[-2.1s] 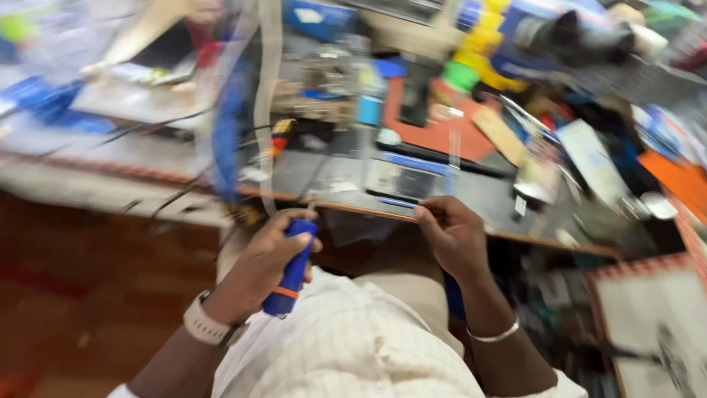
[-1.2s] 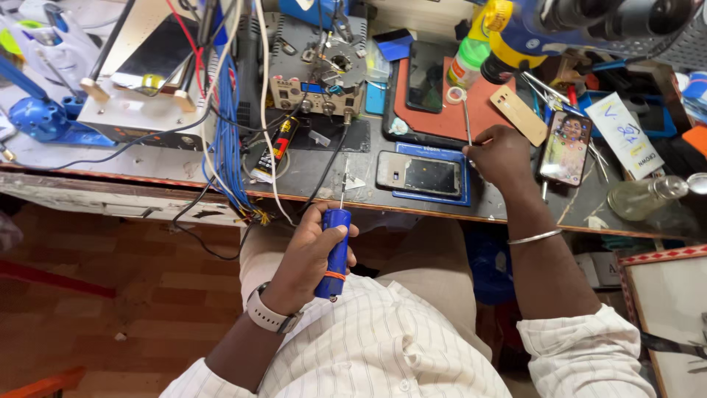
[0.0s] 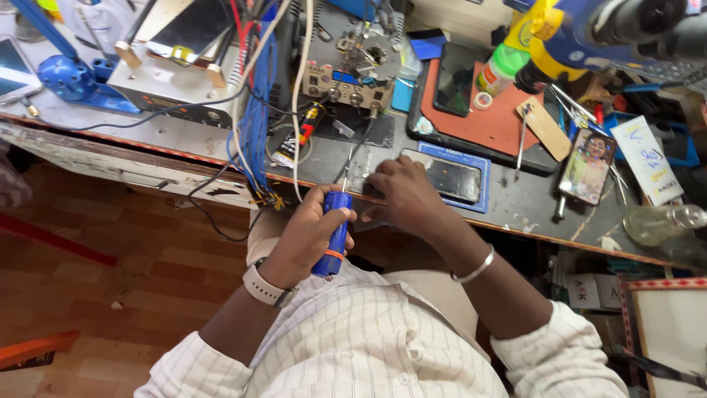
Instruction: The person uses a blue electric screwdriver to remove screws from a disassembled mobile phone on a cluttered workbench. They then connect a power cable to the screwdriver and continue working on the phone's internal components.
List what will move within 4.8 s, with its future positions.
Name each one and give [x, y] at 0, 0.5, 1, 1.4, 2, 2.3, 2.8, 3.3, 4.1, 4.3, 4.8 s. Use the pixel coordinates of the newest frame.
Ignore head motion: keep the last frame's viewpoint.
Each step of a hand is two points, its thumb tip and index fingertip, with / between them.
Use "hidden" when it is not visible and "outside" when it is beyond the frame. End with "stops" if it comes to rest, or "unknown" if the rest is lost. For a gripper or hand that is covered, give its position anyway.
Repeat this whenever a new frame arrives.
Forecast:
blue electric screwdriver: [333, 233] [337, 232] [326, 228] [329, 224] [327, 233] [347, 260] [350, 264] [353, 262] [351, 260] [347, 260] [349, 255]
small metal blade: hidden hidden hidden [373, 202] [412, 200] [386, 205] [365, 204] [365, 203] hidden hidden hidden
left hand: [348, 213]/[345, 193] [352, 214]/[349, 192] [339, 207]/[323, 170] [357, 221]/[353, 198] [355, 214]/[349, 224] [363, 248]/[352, 208] [365, 249]/[352, 220] stops
right hand: [369, 215]/[373, 185] [374, 194]/[377, 186] [376, 197]/[370, 190] [374, 217]/[376, 208] [410, 208]/[414, 204] [390, 214]/[389, 207] [366, 227]/[357, 204] [368, 225]/[354, 205] [361, 215]/[354, 204] [359, 213]/[353, 203] [362, 207]/[355, 201]

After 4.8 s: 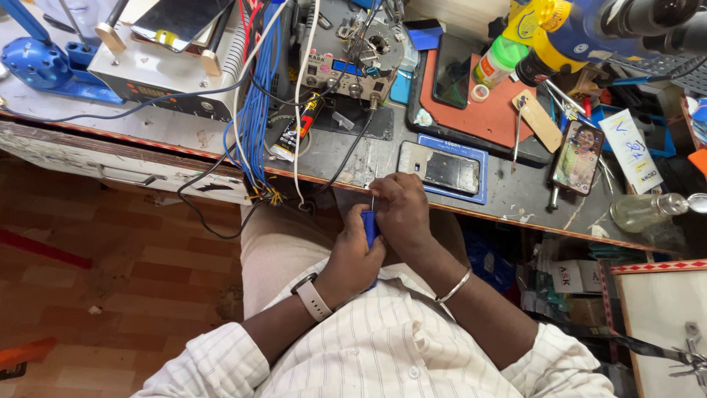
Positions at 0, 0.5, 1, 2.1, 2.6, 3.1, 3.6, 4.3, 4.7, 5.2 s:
blue electric screwdriver: [368, 241] [369, 239] [369, 239] [373, 216] [373, 216] [379, 222] [366, 250] stops
disassembled silver phone: [439, 168] [439, 168] [439, 168] [439, 168] [439, 168] [445, 162] [452, 154] stops
left hand: [381, 239]/[367, 205] [381, 239]/[365, 203] [382, 238]/[366, 206] [383, 225]/[366, 196] [382, 226]/[366, 198] [387, 236]/[370, 206] [377, 240]/[359, 212] [375, 227]/[370, 225] [374, 226]/[374, 229] [372, 222]/[374, 227]
right hand: [379, 192]/[372, 187] [378, 188]/[372, 185] [375, 188]/[371, 186] [374, 176]/[370, 168] [372, 175]/[370, 167] [379, 166]/[374, 160] [389, 163]/[385, 158] [388, 172]/[390, 167] [386, 173]/[383, 169] [386, 173]/[382, 167]

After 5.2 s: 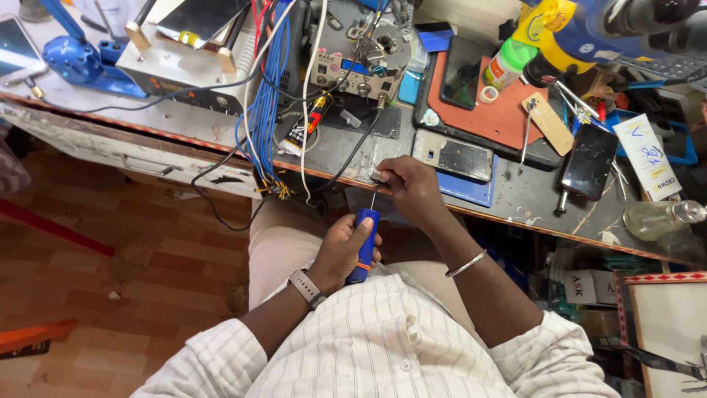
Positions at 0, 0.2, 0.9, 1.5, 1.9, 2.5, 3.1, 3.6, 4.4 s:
blue electric screwdriver: [362, 244] [362, 242] [362, 240] [365, 243] [362, 228] [360, 240] stops
small metal blade: [378, 178] [380, 174] [379, 177] [378, 181] [377, 177] [376, 171] [373, 176] [387, 167] [371, 179]

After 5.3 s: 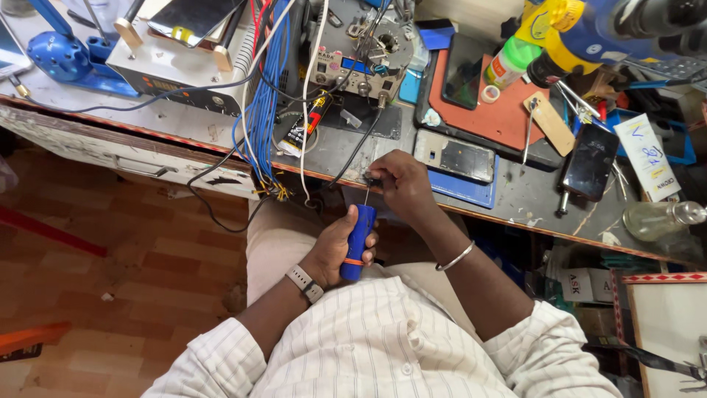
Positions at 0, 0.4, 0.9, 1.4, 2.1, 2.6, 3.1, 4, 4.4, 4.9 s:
blue electric screwdriver: [357, 242] [357, 242] [360, 242] [360, 243] [356, 231] [356, 230] [354, 233] [359, 234] [355, 233] [352, 223]
left hand: [350, 207]/[372, 225] [351, 206]/[372, 224] [356, 215]/[374, 225] [350, 210]/[377, 226] [352, 211]/[369, 218] [349, 207]/[370, 217] [348, 210]/[370, 219] [358, 221]/[371, 221] [352, 211]/[373, 221] [346, 199]/[370, 210]
right hand: [380, 172]/[374, 167] [379, 175]/[374, 170] [383, 164]/[382, 160] [383, 178]/[375, 173] [382, 161]/[383, 158] [385, 167]/[379, 161] [382, 167]/[377, 166] [387, 159]/[388, 155] [382, 166]/[380, 164] [380, 176]/[377, 170]

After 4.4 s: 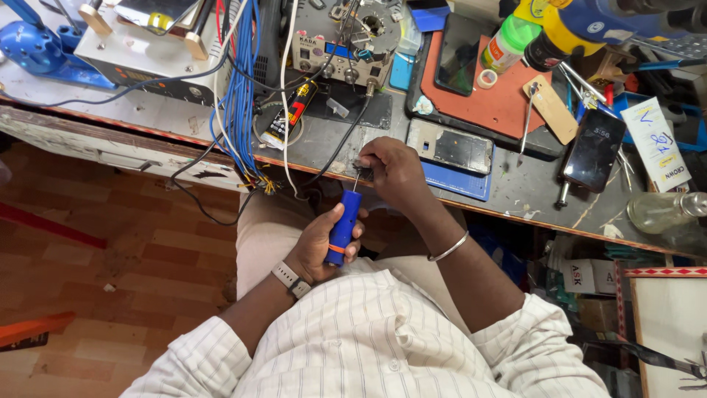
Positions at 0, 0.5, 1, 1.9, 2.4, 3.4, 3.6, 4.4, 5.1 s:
blue electric screwdriver: [342, 227] [339, 216] [342, 230] [344, 226] [346, 232] [357, 262] [359, 251] [362, 244] [364, 259]
small metal blade: [362, 168] [365, 160] [369, 152] [371, 138] stops
left hand: [338, 204]/[362, 214] [332, 191]/[358, 203] [339, 208]/[357, 218] [365, 232]/[340, 209] [367, 238]/[343, 213] [366, 249]/[373, 253] [376, 249]/[370, 250] [375, 240]/[367, 238] [391, 268]/[376, 259]
right hand: [369, 157]/[366, 155] [366, 167]/[363, 161] [377, 152]/[376, 144] [381, 181]/[375, 184] [391, 185]/[385, 186] [399, 196]/[392, 195] [401, 193]/[400, 192] [405, 169]/[402, 165] [405, 179]/[408, 178]

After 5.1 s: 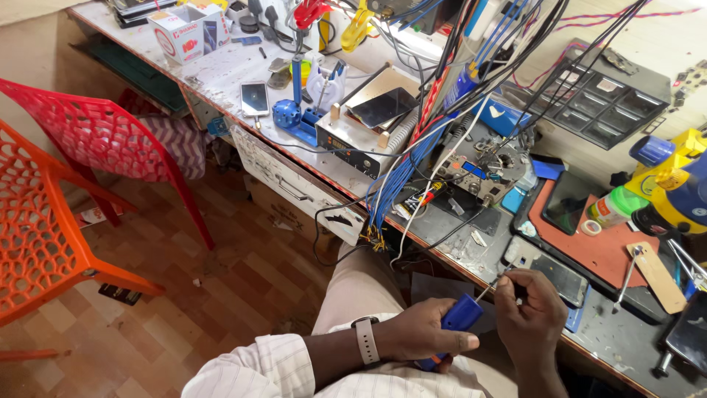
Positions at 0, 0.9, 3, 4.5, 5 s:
blue electric screwdriver: [451, 329] [449, 333] hidden [461, 360] [462, 389]
left hand: [475, 344]/[459, 336] [468, 342]/[464, 330] [455, 301]/[453, 291] [484, 357]/[487, 353] [498, 383]/[495, 366]

